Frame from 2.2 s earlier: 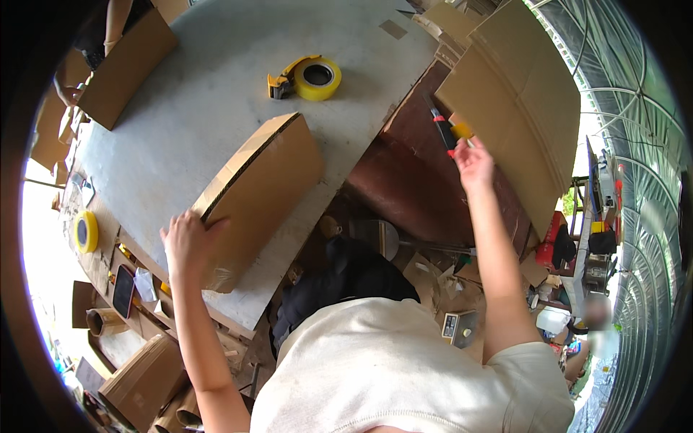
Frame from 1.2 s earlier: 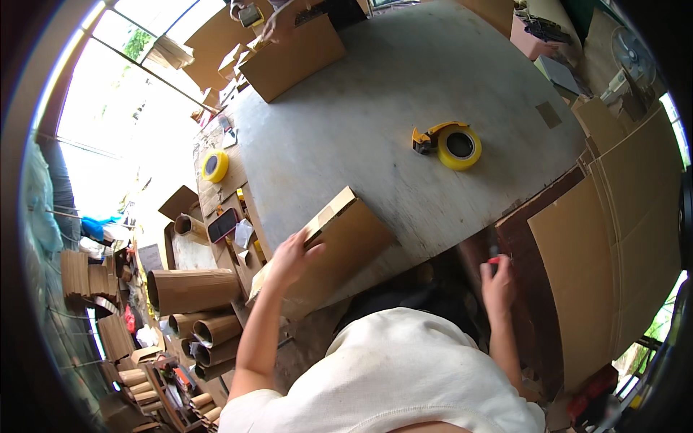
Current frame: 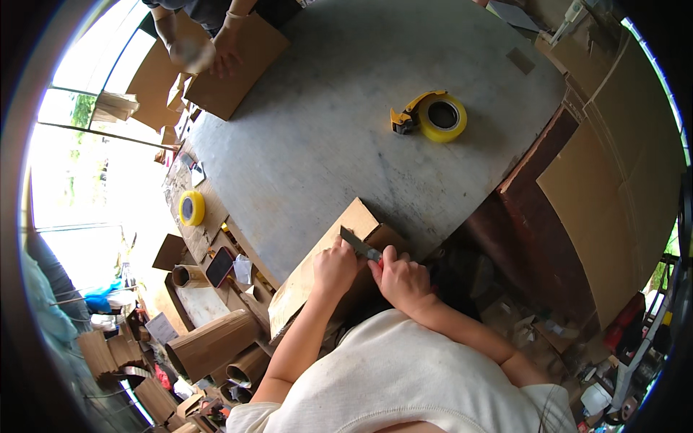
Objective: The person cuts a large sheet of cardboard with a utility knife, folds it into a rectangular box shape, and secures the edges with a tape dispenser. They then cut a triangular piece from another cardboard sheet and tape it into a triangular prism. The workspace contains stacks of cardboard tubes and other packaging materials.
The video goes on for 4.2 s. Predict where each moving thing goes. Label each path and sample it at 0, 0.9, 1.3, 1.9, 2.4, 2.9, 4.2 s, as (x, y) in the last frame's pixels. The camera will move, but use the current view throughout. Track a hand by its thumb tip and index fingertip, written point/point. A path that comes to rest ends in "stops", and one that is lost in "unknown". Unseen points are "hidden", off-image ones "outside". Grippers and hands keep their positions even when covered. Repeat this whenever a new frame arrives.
triangular cardboard box: (325, 271) (323, 265) (338, 265) (332, 264) (340, 256) (311, 267) (326, 256)
red and black utility knife: (369, 252) (400, 228) (384, 205) (371, 238) (487, 190) (396, 237) (375, 227)
left hand: (365, 255)/(347, 243) (327, 210)/(316, 215) (350, 222)/(336, 207) (371, 247)/(355, 226) (373, 243)/(349, 218) (304, 213)/(302, 206) (372, 238)/(358, 223)
right hand: (372, 264)/(391, 262) (392, 243)/(396, 243) (376, 216)/(389, 212) (372, 245)/(390, 243) (469, 201)/(478, 203) (382, 247)/(397, 246) (376, 238)/(393, 236)

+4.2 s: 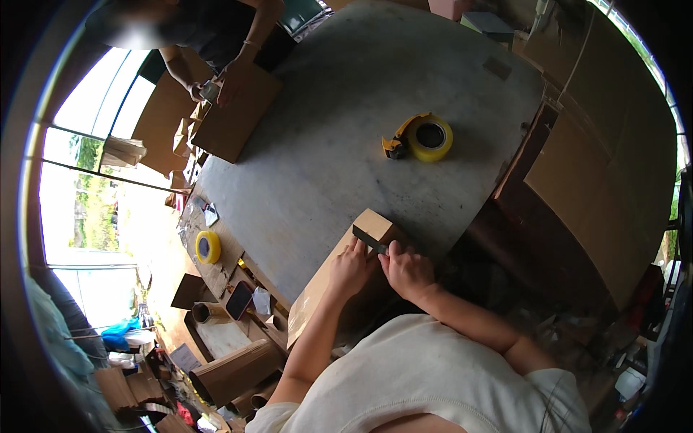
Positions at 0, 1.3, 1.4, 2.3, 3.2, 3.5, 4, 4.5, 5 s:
triangular cardboard box: (338, 279) (338, 283) (343, 280) (314, 290) (301, 300) (295, 303) (298, 299) (311, 300) (304, 317)
red and black utility knife: (379, 247) (450, 188) (475, 169) (433, 189) stops
left hand: (378, 258)/(364, 245) (381, 253)/(361, 233) (384, 252)/(363, 231) (307, 305)/(277, 284) (298, 341)/(268, 330) (260, 364)/(269, 325) (294, 328)/(299, 323) (313, 328)/(311, 324) (280, 211)/(233, 191)
right hand: (382, 257)/(397, 254) (433, 164)/(441, 174) (451, 154)/(464, 148) (352, 273)/(349, 256) (326, 296)/(318, 258) (323, 294)/(309, 256) (322, 297)/(301, 260) (322, 282)/(305, 281) (320, 278)/(305, 287)

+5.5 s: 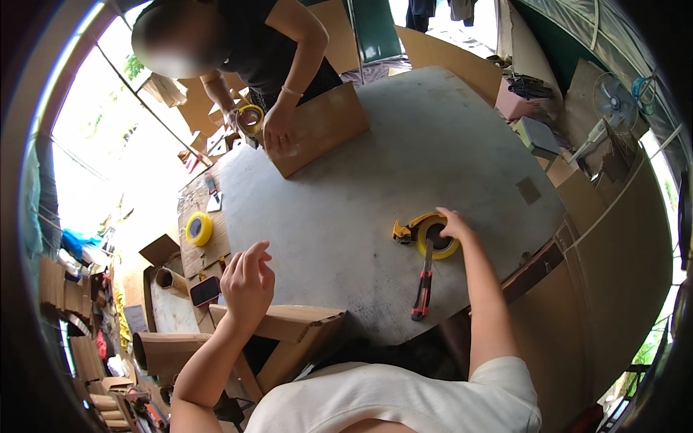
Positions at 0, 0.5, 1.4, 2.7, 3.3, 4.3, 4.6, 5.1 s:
yellow tape dispenser: (429, 234) (444, 199) (295, 321) (287, 318) (313, 369) (314, 353) (321, 363) (346, 382)
left hand: (259, 262)/(264, 243) (277, 270)/(282, 262) (257, 253)/(285, 265) (273, 266)/(290, 262) (249, 241)/(247, 250) (321, 281)/(297, 289) (304, 302)/(283, 299) (305, 307)/(277, 303)
right hand: (444, 231)/(441, 214) (456, 205)/(463, 186) (319, 375)/(291, 342) (303, 367)/(280, 335) (322, 406)/(304, 385) (323, 384)/(316, 363) (327, 393)/(328, 374) (351, 405)/(352, 384)

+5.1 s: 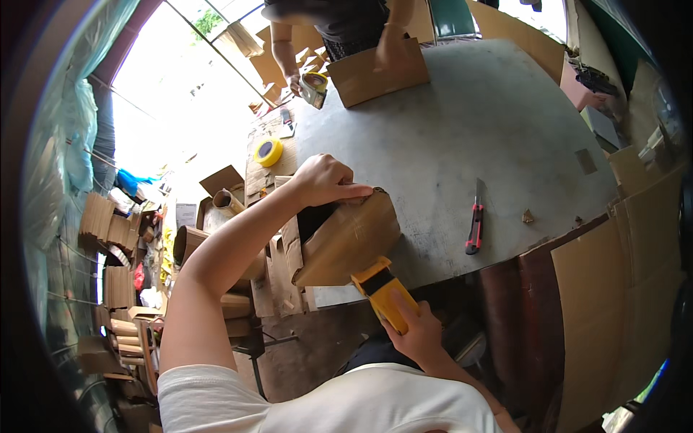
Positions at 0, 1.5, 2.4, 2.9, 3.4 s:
triangular cardboard box: (341, 236) (106, 313) (342, 247) (335, 249) (335, 249)
yellow tape dispenser: (388, 294) (480, 274) (420, 290) (392, 293) (353, 271)
left hand: (369, 191)/(341, 193) outside/(107, 424) (312, 215)/(301, 186) (323, 223)/(352, 222) (315, 189)/(318, 192)
right hand: (386, 325)/(396, 292) (452, 284)/(465, 251) (428, 318)/(462, 275) (400, 330)/(425, 290) (367, 321)/(371, 290)

